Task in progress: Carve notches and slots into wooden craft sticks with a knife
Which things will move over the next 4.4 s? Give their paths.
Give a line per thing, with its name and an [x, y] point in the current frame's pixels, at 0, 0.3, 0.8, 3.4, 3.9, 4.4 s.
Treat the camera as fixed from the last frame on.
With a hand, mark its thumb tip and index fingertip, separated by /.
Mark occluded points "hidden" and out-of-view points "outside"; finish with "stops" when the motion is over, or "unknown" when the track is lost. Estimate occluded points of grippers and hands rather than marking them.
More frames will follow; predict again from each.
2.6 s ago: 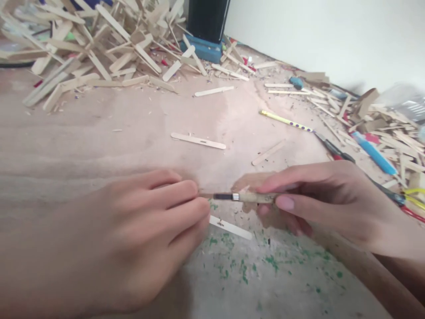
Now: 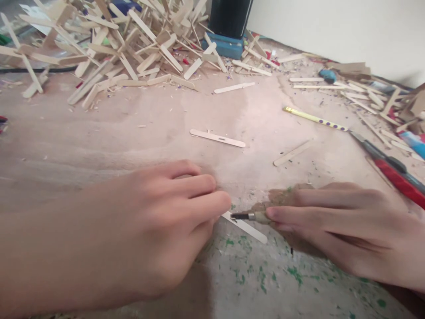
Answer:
wooden-handled carving knife: [263, 217] [261, 219] [258, 219] [289, 174] [275, 205] [283, 179]
slotted wooden craft stick: [238, 222] [237, 224] [235, 222] [230, 179] [231, 205] [232, 235]
left hand: [215, 224]/[199, 239] [211, 225]/[189, 241] [206, 223]/[197, 230] [199, 175]/[198, 188] unknown
right hand: [284, 221]/[262, 218] [283, 219]/[261, 216] [275, 227]/[256, 217] [292, 173]/[277, 172] [284, 205]/[270, 205] [293, 178]/[279, 179]

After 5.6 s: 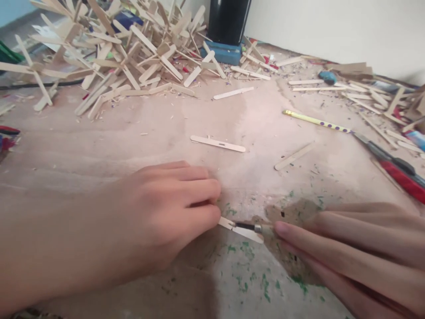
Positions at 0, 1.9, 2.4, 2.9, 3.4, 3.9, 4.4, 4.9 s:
wooden-handled carving knife: [270, 230] [262, 225] stops
left hand: [200, 199]/[201, 228] [197, 199]/[193, 241] [199, 201]/[195, 239] [204, 196]/[196, 235] [206, 199]/[197, 232] [204, 200]/[196, 233] [205, 197]/[203, 230] [198, 200]/[200, 232]
right hand: [307, 245]/[270, 236] [280, 229]/[263, 225] [280, 229]/[262, 222] [270, 235]/[260, 223] [269, 234]/[258, 224] [275, 236]/[261, 224] [273, 234]/[259, 223] [271, 232]/[257, 222]

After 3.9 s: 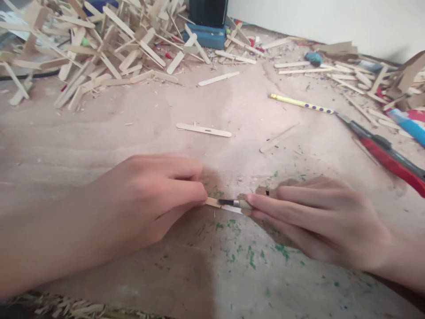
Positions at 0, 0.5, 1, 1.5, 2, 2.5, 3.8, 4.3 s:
wooden-handled carving knife: [246, 205] [245, 205] [244, 203] [244, 204] [253, 196] [259, 183] hidden hidden
slotted wooden craft stick: [222, 206] [222, 207] [221, 205] [222, 206] [222, 206] [223, 205] [221, 204] [223, 192]
left hand: [191, 183]/[186, 215] [192, 181]/[192, 212] [187, 185]/[190, 214] [189, 185]/[191, 214] [181, 190]/[190, 217] [180, 189]/[193, 214] [202, 195]/[196, 207] [204, 188]/[206, 200]
right hand: [259, 211]/[246, 202] [258, 210]/[245, 201] [256, 208]/[243, 200] [256, 210]/[243, 202] [266, 201]/[250, 195] [272, 182]/[252, 178] unknown

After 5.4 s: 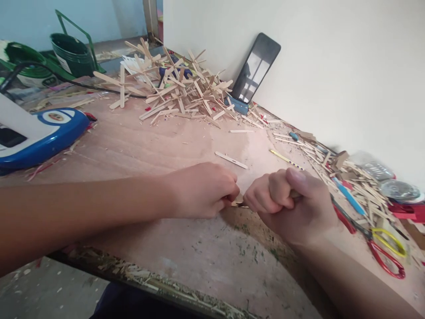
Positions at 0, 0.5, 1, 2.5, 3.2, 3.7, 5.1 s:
wooden-handled carving knife: [292, 194] [297, 205] [304, 190] [302, 198] [237, 213] [243, 211] [248, 209]
right hand: [286, 165]/[292, 209] [293, 178]/[297, 213] [306, 161]/[298, 201] [303, 168]/[299, 212] [288, 183]/[298, 215] [284, 175]/[298, 210] [283, 176]/[289, 211]

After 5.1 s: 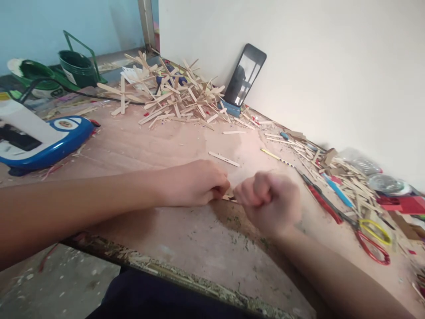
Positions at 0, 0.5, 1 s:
wooden-handled carving knife: [235, 198] [271, 176] [277, 175]
right hand: [260, 167]/[271, 199] [277, 144]/[289, 184] [288, 137]/[282, 186]

